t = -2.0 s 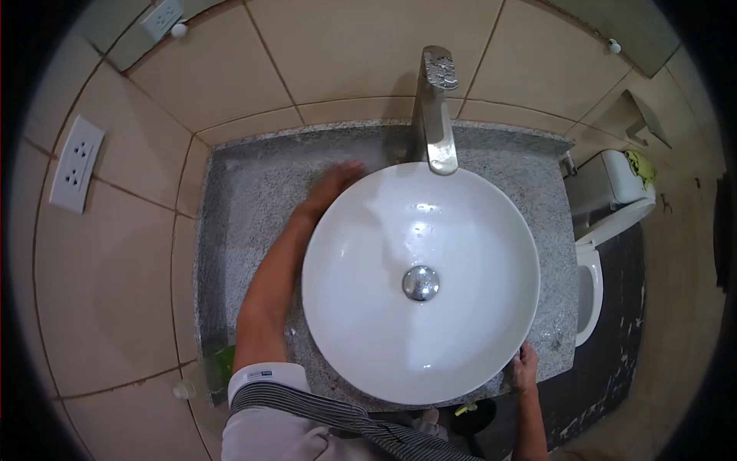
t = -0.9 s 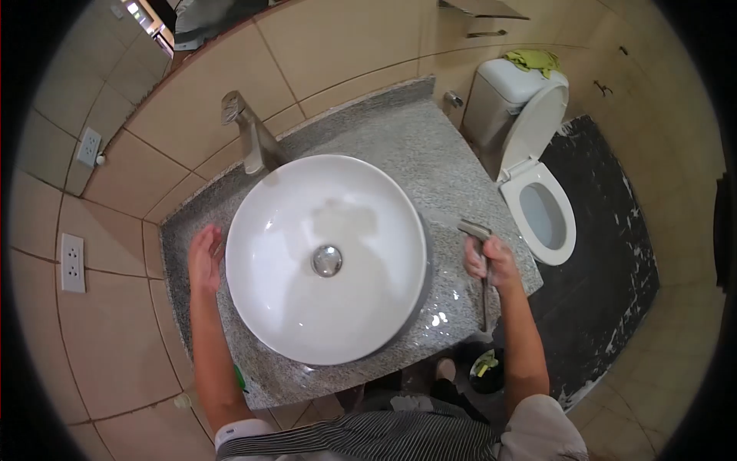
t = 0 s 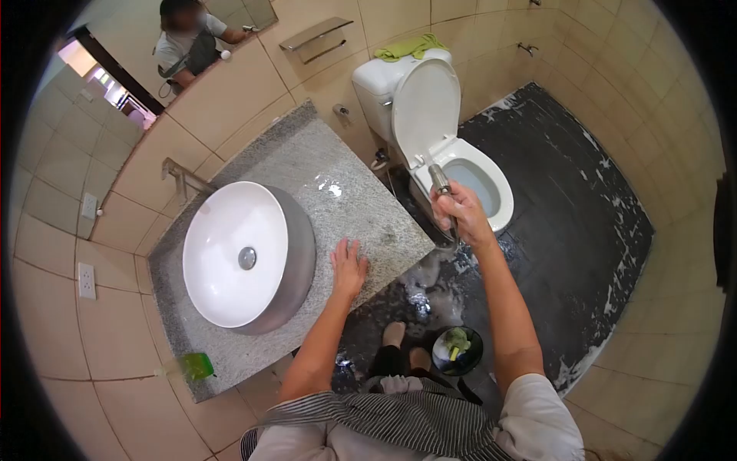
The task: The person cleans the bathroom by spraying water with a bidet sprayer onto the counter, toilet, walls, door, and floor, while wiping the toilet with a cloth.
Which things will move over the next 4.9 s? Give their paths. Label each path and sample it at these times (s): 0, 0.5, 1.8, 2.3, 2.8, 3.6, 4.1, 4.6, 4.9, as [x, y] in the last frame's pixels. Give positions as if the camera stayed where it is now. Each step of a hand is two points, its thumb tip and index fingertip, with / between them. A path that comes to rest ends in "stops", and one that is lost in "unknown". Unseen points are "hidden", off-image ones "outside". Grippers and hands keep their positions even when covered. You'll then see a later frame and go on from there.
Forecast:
chrome bidet sprayer: [441, 182] [458, 136] [464, 178] [478, 211] [527, 212] [476, 252] [452, 269] [432, 308] [382, 392]
right hand: [440, 195]/[432, 195] [462, 141]/[448, 144] [466, 177]/[459, 183] [479, 211]/[473, 217] [529, 211]/[521, 214] [421, 248]/[422, 244] [447, 270]/[450, 268] [429, 313]/[430, 307] [386, 397]/[382, 388]

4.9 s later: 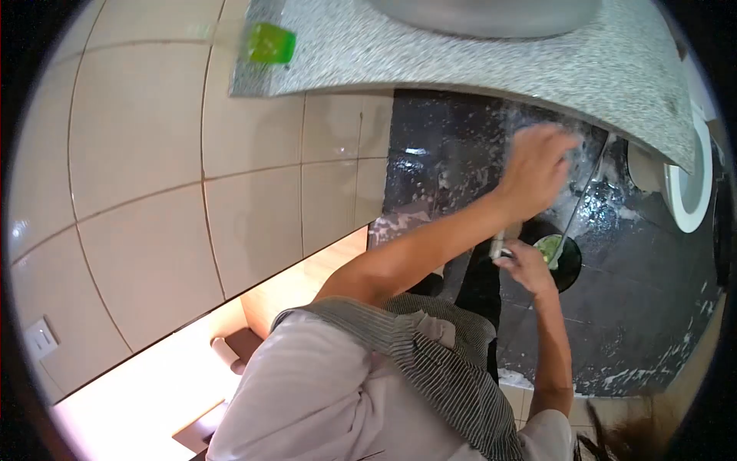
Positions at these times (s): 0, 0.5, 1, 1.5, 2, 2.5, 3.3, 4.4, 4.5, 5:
chrome bidet sprayer: [499, 249] [341, 275] [376, 286] [374, 258] [383, 223] [391, 217] [427, 205] [417, 205] [405, 213] [423, 211]
left hand: [565, 165]/[573, 140] [293, 251]/[286, 240] [337, 273]/[331, 262] [388, 294]/[383, 284] [409, 304]/[406, 289] [409, 302]/[407, 289] [412, 302]/[412, 288] unknown
right hand: [498, 262]/[503, 245] [346, 283]/[349, 270] [381, 291]/[382, 282] [381, 264]/[382, 256] [391, 230]/[389, 217] [398, 226]/[397, 214] [433, 216]/[432, 205] [422, 213]/[419, 204] [410, 220]/[408, 212] [427, 216]/[428, 215]

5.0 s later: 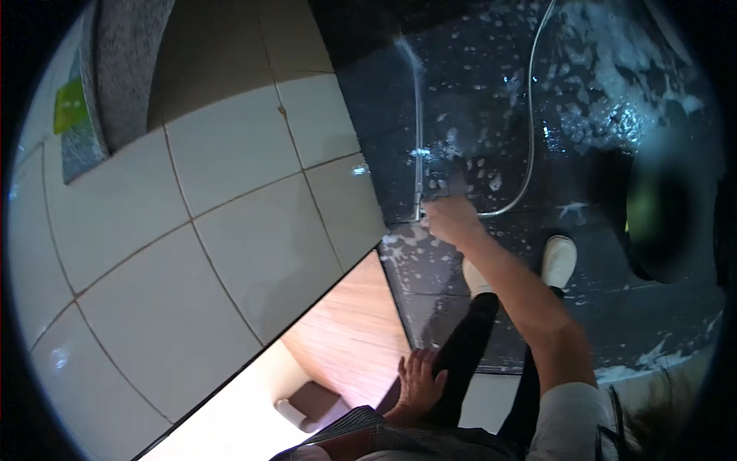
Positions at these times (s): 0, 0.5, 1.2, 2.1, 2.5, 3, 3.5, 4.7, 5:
chrome bidet sprayer: [420, 212] [430, 181] [390, 150] [400, 274] [415, 274] [488, 266] [444, 244] [437, 161] [495, 108]
left hand: [444, 370]/[433, 350] [440, 378]/[424, 359] [435, 380]/[418, 361] stops
right hand: [430, 220]/[433, 216] [420, 191]/[431, 185] [390, 158]/[400, 144] [407, 279]/[411, 272] [417, 277]/[425, 270] [485, 269]/[495, 260] [448, 250]/[453, 241] [432, 169]/[436, 159] [482, 114]/[485, 107]

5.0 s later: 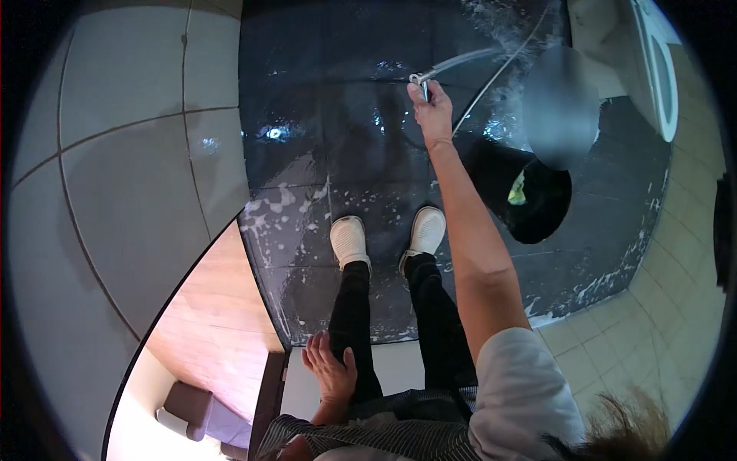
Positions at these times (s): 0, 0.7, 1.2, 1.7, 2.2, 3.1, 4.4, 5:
chrome bidet sprayer: [420, 82] [461, 275] [694, 236] hidden hidden hidden hidden hidden
left hand: [348, 347]/[325, 331] [355, 328]/[345, 302] [473, 344]/[489, 303] [427, 435]/[419, 428] unknown
right hand: [408, 83]/[410, 79] [460, 284]/[458, 266] [696, 239]/[690, 236] unknown

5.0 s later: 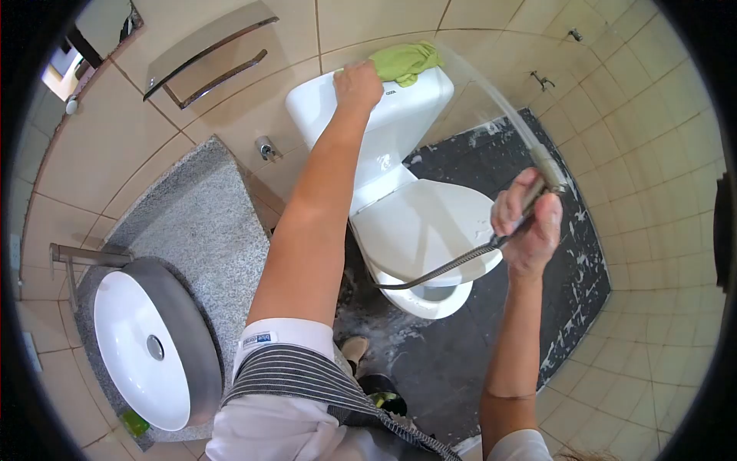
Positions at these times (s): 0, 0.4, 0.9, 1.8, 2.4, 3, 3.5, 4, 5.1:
chrome bidet sprayer: [546, 175] [472, 237] [381, 274] [481, 335] [540, 342] [435, 281] [524, 209] [557, 171] [675, 331]
lime green cloth: [402, 62] [396, 123] [323, 288] [320, 296] [325, 287] [314, 294] [327, 286] [328, 288] [326, 306]
left hand: [373, 76]/[370, 67] [384, 182]/[376, 178] [320, 282]/[311, 284] [315, 296]/[304, 294] [315, 296]/[304, 295] [314, 296]/[304, 295] [316, 294]/[306, 294] [320, 294]/[309, 294] [321, 303]/[308, 301]
right hand: [554, 196]/[520, 174] [491, 276]/[441, 249] [378, 296]/[362, 291] [483, 346]/[468, 344] [541, 356]/[523, 343] [439, 285]/[424, 293] [533, 219]/[507, 216] [567, 170]/[560, 168] [628, 389]/[664, 333]

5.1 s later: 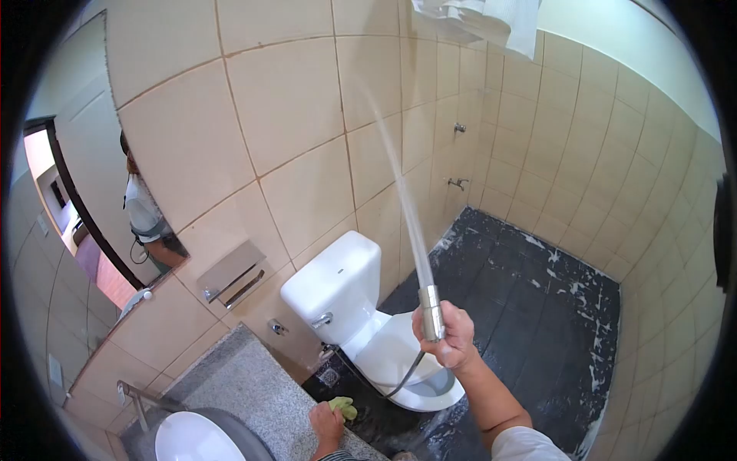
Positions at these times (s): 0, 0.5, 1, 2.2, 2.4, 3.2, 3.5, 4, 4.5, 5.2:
chrome bidet sprayer: [432, 315] [418, 371] [387, 287] [421, 278] [445, 259] [464, 230] [461, 230] [412, 297] [436, 286] [446, 288]
right hand: [414, 344]/[415, 319] [394, 417]/[393, 371] [360, 342]/[370, 297] [413, 281]/[418, 287] [435, 263]/[439, 268] [455, 235]/[455, 241] [451, 235]/[455, 242] [407, 300]/[406, 308] [432, 288]/[431, 296] [444, 291]/[436, 296]

